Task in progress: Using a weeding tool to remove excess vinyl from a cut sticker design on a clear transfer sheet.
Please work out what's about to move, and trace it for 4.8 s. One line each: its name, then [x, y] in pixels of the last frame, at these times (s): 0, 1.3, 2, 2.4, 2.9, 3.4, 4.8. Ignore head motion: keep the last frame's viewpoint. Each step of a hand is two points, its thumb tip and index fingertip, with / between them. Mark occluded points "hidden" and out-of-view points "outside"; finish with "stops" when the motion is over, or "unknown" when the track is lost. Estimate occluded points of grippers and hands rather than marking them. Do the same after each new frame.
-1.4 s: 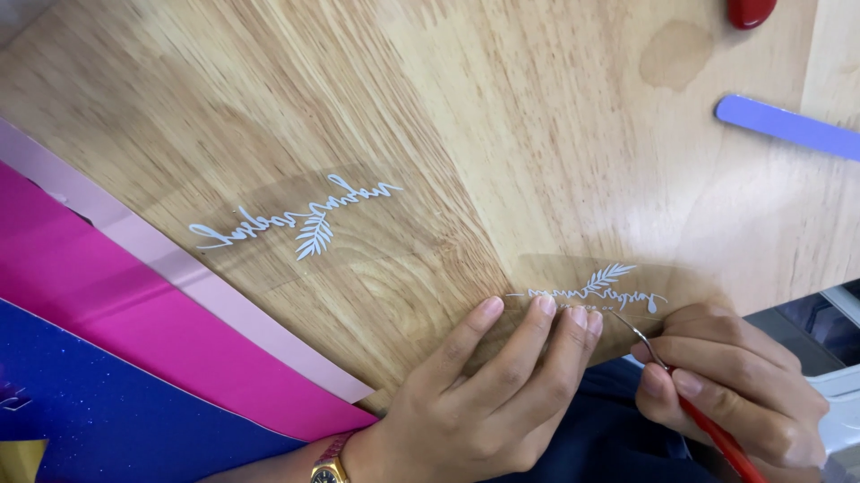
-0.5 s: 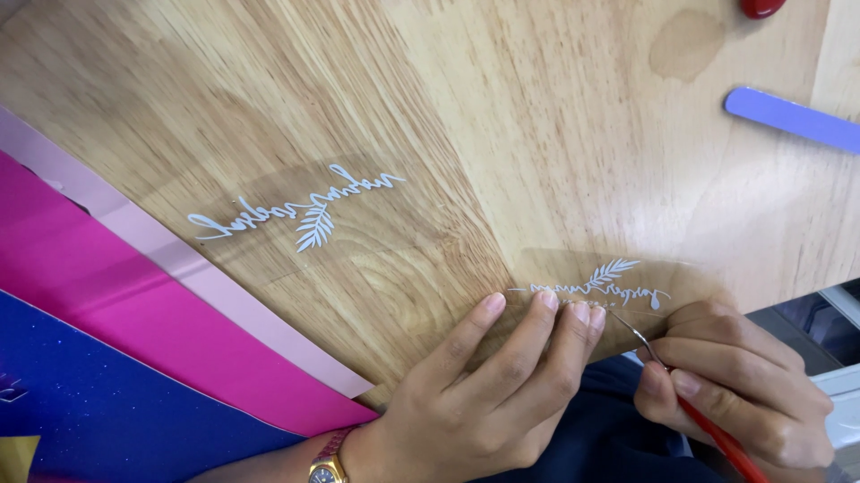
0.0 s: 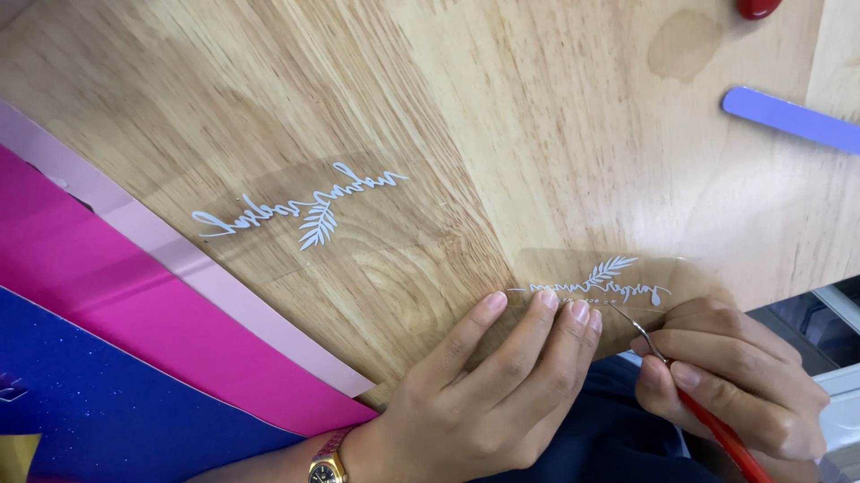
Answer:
red-handled weeding hook: [704, 417] [715, 482] [738, 412] [717, 399] [717, 397] [714, 399] [737, 404]
clear transfer sheet with white script and leaf decal: [601, 282] [593, 267] [602, 255] stops
left hand: [579, 368]/[594, 313] [598, 391]/[574, 390] [622, 439]/[567, 414] [575, 324]/[592, 275] [578, 335]/[589, 266] stops
right hand: [635, 360]/[682, 375] [654, 427]/[691, 435] [673, 333]/[717, 354] [640, 326]/[689, 341] [648, 326]/[692, 349] [644, 328]/[685, 344] [650, 331]/[698, 351]

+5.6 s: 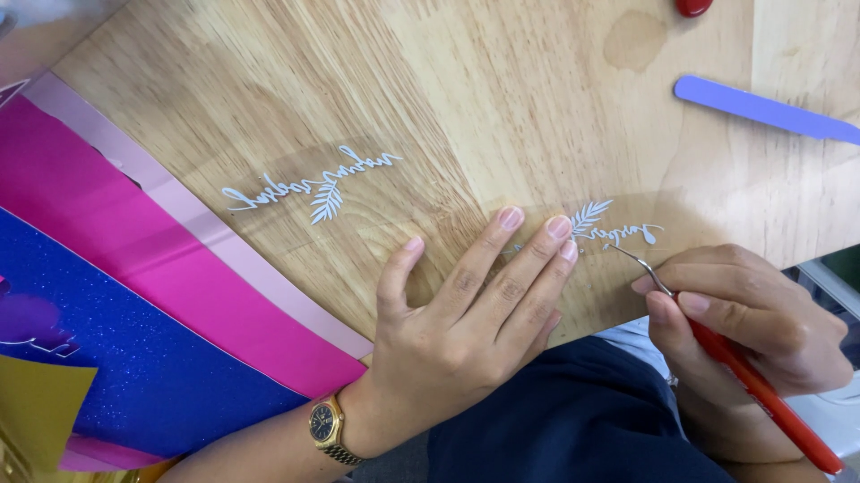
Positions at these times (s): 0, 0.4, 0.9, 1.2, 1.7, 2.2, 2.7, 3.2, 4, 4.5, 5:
red-handled weeding hook: [726, 354] [709, 360] [719, 362] [725, 354] [726, 360] [718, 363] [710, 361] [694, 361] [713, 366] [714, 365] [711, 356]
left hand: [554, 294]/[573, 241] [555, 293]/[572, 238] [559, 292]/[576, 237] [560, 294]/[575, 238] [559, 297]/[573, 238] [554, 294]/[573, 241] [550, 290]/[574, 240] [551, 294]/[573, 236] [549, 291]/[571, 239] [549, 293]/[571, 240] [543, 289]/[553, 261]
right hand: [667, 300]/[694, 283] [639, 293]/[676, 310] [641, 298]/[675, 312] [647, 289]/[684, 310] [640, 299]/[683, 318] [639, 295]/[679, 316] [630, 287]/[671, 307] [614, 294]/[657, 317] [623, 302]/[662, 322] [620, 296]/[664, 317] [626, 285]/[662, 295]

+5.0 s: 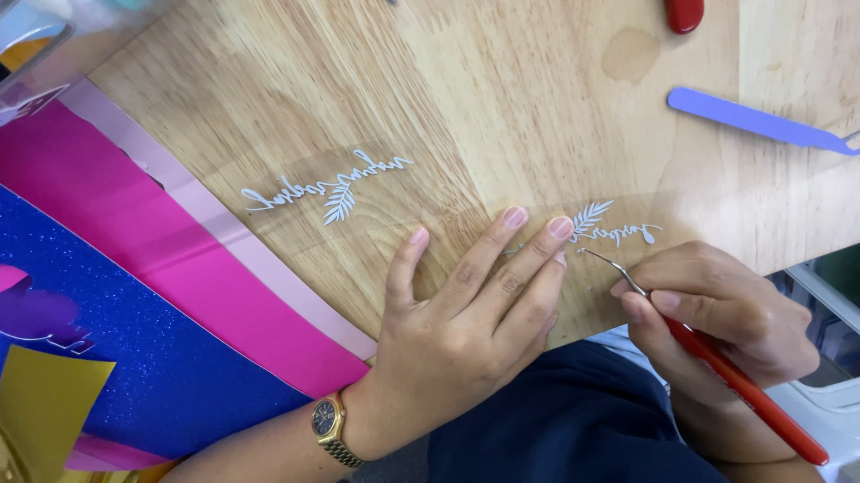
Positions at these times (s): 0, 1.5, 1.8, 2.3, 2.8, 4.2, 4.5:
red-handled weeding hook: [707, 353] [703, 352] [715, 355] [705, 357] [707, 358] [694, 473] [695, 477]
left hand: [546, 289]/[555, 262] [544, 290]/[554, 258] [549, 294]/[553, 254] [547, 293]/[554, 253] [549, 296]/[555, 257] [577, 381]/[579, 370] [583, 380]/[584, 369]
right hand: [624, 286]/[659, 295] [616, 282]/[652, 297] [630, 294]/[671, 307] [615, 286]/[651, 302] [614, 287]/[648, 301] [607, 392]/[643, 415] [616, 404]/[656, 427]

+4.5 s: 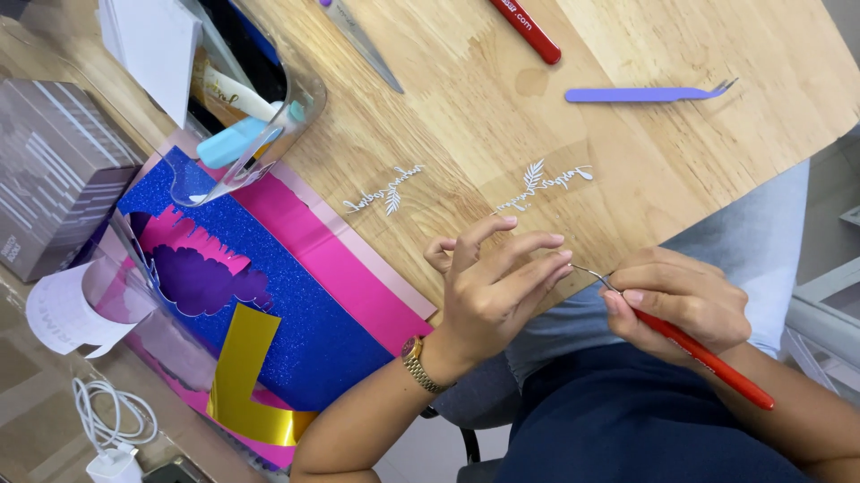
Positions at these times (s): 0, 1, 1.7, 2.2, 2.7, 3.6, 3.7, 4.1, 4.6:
red-handled weeding hook: [675, 335] [676, 329] [690, 294] [619, 241] [593, 236] [614, 246] [597, 239] [604, 241] [614, 235]
left hand: [559, 265]/[563, 262] [560, 257]/[557, 260] [496, 215]/[510, 202] [486, 196]/[508, 178] [482, 185]/[501, 175] stops
right hand: [603, 293]/[633, 300] [616, 287]/[637, 291] [629, 254]/[652, 256] [566, 219]/[579, 211] [574, 221]/[561, 212] [562, 222]/[601, 235] [561, 219]/[579, 213] [576, 219]/[567, 214] [571, 210]/[585, 210]

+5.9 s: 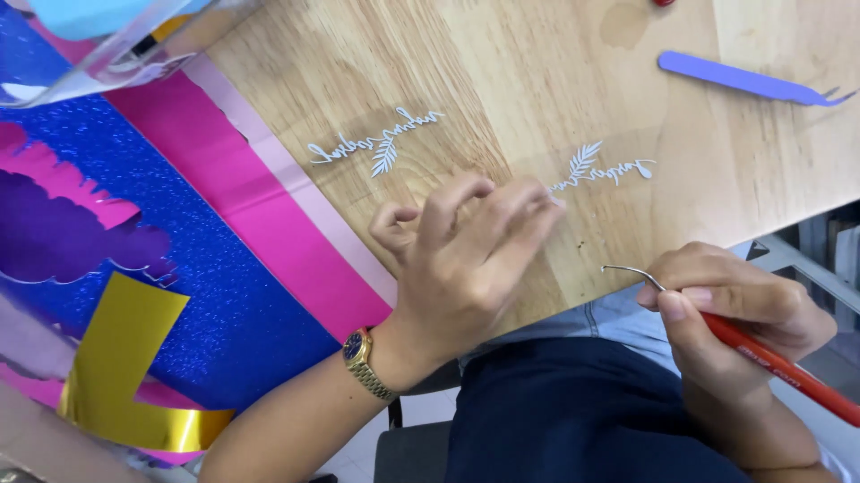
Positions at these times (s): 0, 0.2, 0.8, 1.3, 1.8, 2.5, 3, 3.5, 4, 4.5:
red-handled weeding hook: [743, 343] [734, 380] [720, 389] [757, 365] [754, 352] [659, 281] [648, 282] [646, 286] [635, 277] [652, 283]
left hand: [526, 211]/[545, 209] [616, 310]/[608, 278] [614, 288]/[607, 281] [597, 264]/[575, 268] [580, 249]/[562, 246] [513, 172]/[533, 163] [504, 167]/[518, 158] [508, 177]/[507, 189] [509, 178]/[508, 185] [504, 183]/[509, 195]
right hand: [664, 290]/[697, 304] [663, 322]/[696, 332] [651, 328]/[687, 343] [698, 301]/[735, 320] [692, 294]/[730, 309] [611, 255]/[620, 242] [618, 259]/[614, 235] [608, 257]/[611, 248] [590, 249]/[611, 241] [615, 258]/[617, 239]

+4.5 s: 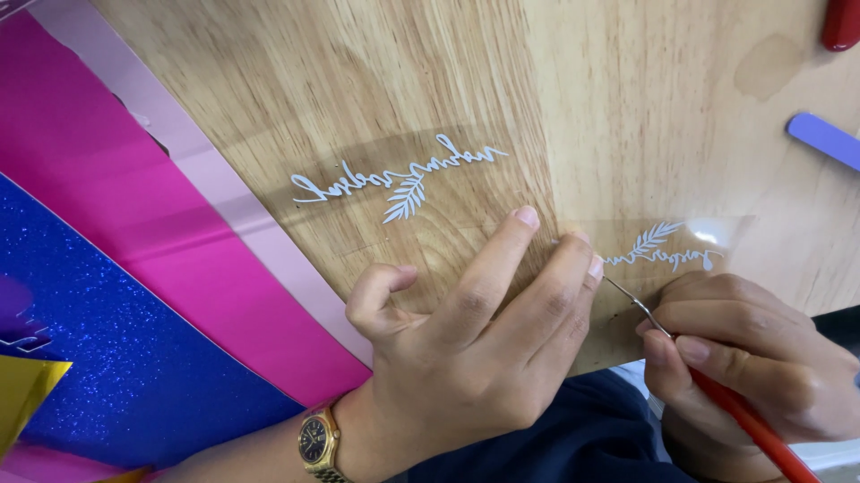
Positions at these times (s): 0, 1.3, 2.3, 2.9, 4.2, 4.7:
red-handled weeding hook: [715, 390] outside outside [845, 435] [762, 387] [772, 386]
left hand: [580, 271]/[575, 280] [675, 433]/[655, 427] [670, 419]/[648, 417] [681, 391]/[701, 334] [647, 310]/[663, 267] [644, 309]/[664, 265]
right hand: [658, 336]/[681, 330] [709, 453]/[764, 473] [723, 445]/[778, 464] [768, 346]/[819, 376] [710, 341]/[738, 327] [730, 339]/[752, 335]

